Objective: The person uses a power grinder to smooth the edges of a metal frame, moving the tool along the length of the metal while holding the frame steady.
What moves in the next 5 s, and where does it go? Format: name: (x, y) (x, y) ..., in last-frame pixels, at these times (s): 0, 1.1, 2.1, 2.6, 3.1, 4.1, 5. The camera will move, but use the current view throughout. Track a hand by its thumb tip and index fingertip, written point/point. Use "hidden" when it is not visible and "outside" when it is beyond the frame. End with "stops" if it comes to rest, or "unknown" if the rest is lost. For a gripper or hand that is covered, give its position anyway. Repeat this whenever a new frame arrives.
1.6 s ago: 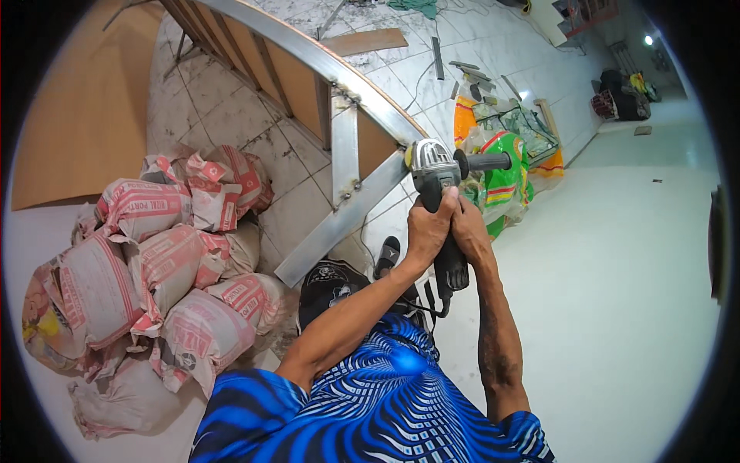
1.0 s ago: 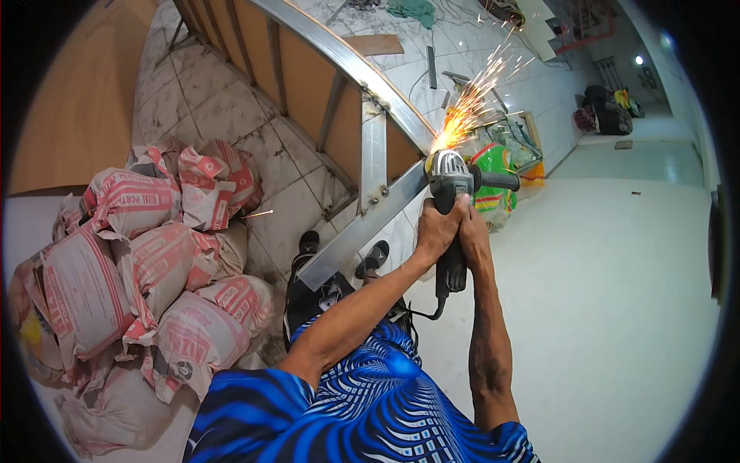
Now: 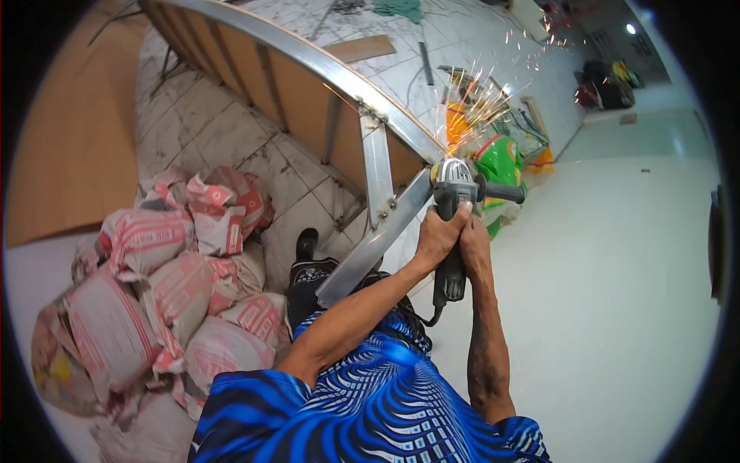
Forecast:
gray angle grinder: (453, 212) (460, 259) (422, 286) (456, 297) (436, 298) (417, 229) (410, 224)
left hand: (464, 207)/(449, 215) (478, 249)/(460, 252) (428, 291)/(420, 278) (465, 300)/(447, 286) (438, 296)/(434, 288) (435, 222)/(413, 226) (430, 217)/(407, 221)
right hand: (463, 210)/(456, 218) (481, 260)/(462, 261) (366, 297)/(387, 304) (391, 307)/(417, 321) (371, 306)/(399, 319) (372, 240)/(392, 252) (367, 230)/(383, 247)

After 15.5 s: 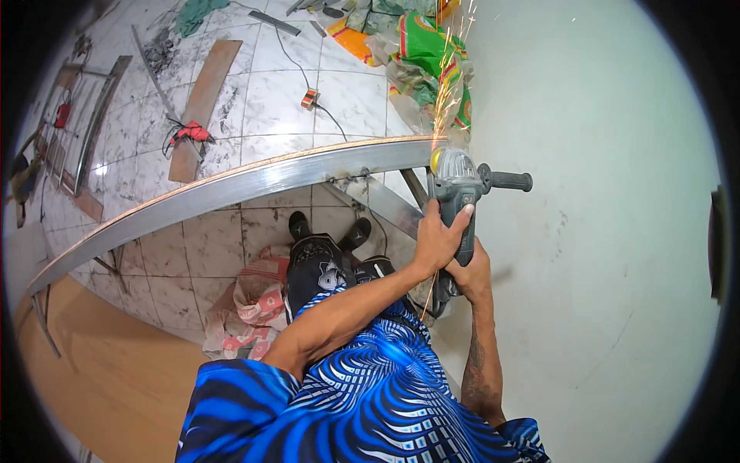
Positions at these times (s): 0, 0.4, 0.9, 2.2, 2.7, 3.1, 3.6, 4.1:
gray angle grinder: (456, 213) (455, 214) (455, 215) (450, 224) (453, 228) (442, 228) (431, 233) (429, 233)
left hand: (468, 208)/(446, 211) (470, 208)/(446, 211) (469, 209)/(445, 214) (465, 218)/(440, 219) (467, 224)/(443, 220) (454, 230)/(434, 228) (447, 234)/(427, 233) (441, 230)/(428, 234)
right hand: (439, 257)/(454, 243) (439, 256)/(453, 243) (439, 258)/(452, 242) (433, 264)/(446, 250) (436, 272)/(444, 259) (428, 275)/(434, 261) (401, 272)/(414, 262) (395, 265)/(411, 259)

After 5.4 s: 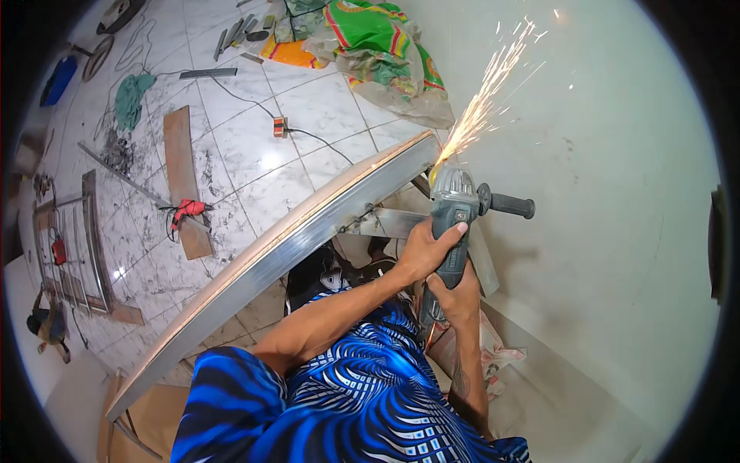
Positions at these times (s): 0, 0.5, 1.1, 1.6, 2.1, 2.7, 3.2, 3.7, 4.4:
right hand: (431, 275)/(446, 255) (432, 276)/(447, 257) (435, 276)/(447, 255) (435, 275)/(447, 256) (437, 273)/(448, 257) (440, 278)/(453, 257) (445, 277)/(456, 259) stops

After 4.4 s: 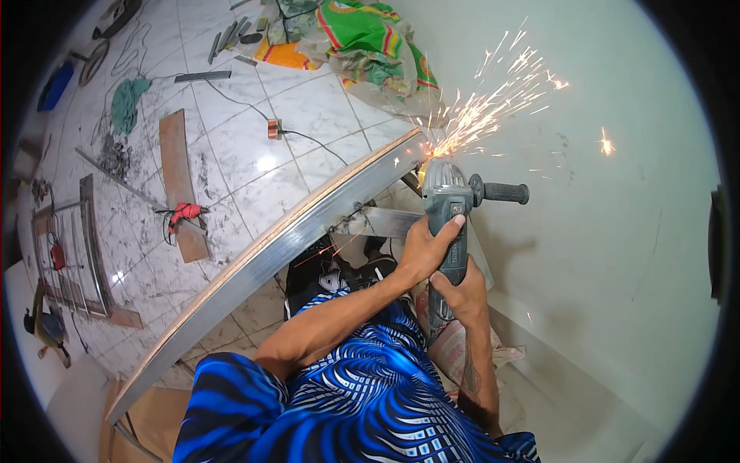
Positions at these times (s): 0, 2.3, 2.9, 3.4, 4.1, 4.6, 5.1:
gray angle grinder: (447, 226) (452, 220) (456, 227) (457, 220) (464, 219) (484, 204) (476, 207)
left hand: (458, 219)/(450, 226) (463, 216)/(454, 223) (467, 218)/(458, 227) (466, 212)/(459, 220) (474, 208)/(467, 214) (493, 197)/(477, 198) (490, 197)/(465, 202)
right hand: (435, 274)/(446, 258) (440, 272)/(452, 256) (445, 276)/(455, 260) (450, 270)/(458, 252) (461, 267)/(466, 250) (484, 254)/(488, 234) (488, 253)/(486, 236)

